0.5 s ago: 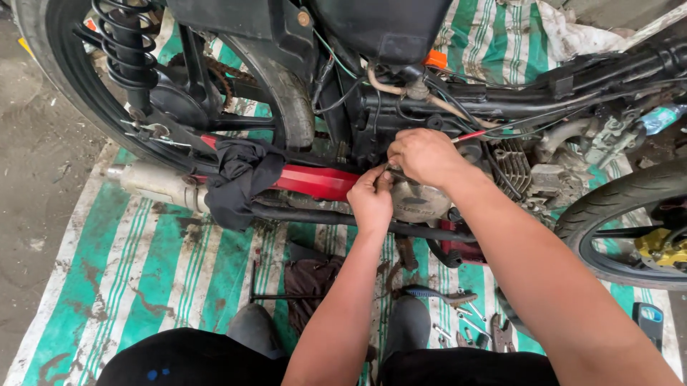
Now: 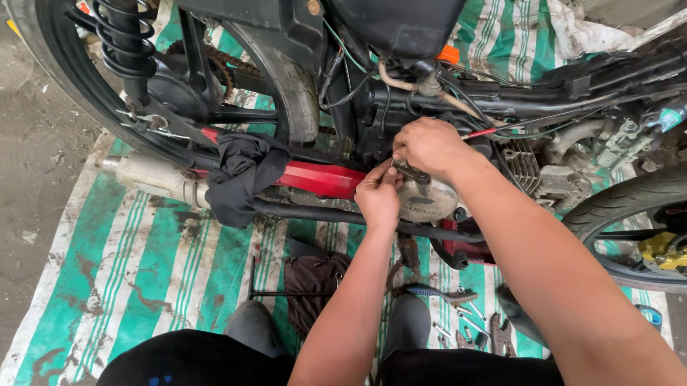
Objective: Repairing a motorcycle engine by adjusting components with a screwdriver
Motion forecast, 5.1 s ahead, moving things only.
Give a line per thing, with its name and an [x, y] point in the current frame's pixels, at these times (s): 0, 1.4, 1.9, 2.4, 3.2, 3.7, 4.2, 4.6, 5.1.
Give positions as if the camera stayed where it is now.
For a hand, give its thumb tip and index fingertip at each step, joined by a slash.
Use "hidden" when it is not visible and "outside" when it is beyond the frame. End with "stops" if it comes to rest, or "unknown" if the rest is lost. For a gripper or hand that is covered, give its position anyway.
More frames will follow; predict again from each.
clutch cable with red sleeve and metal adjuster: [479, 133] [479, 141] [480, 140] [480, 142] [466, 132] [465, 119] [466, 122] [465, 122] [473, 140]
right hand: [395, 149]/[402, 153] [397, 194]/[397, 187] [385, 189]/[392, 172] [384, 191]/[391, 174] [384, 189]/[391, 173] [379, 191]/[389, 171] [409, 190]/[400, 191] [475, 135]/[475, 118] [481, 141]/[484, 140]

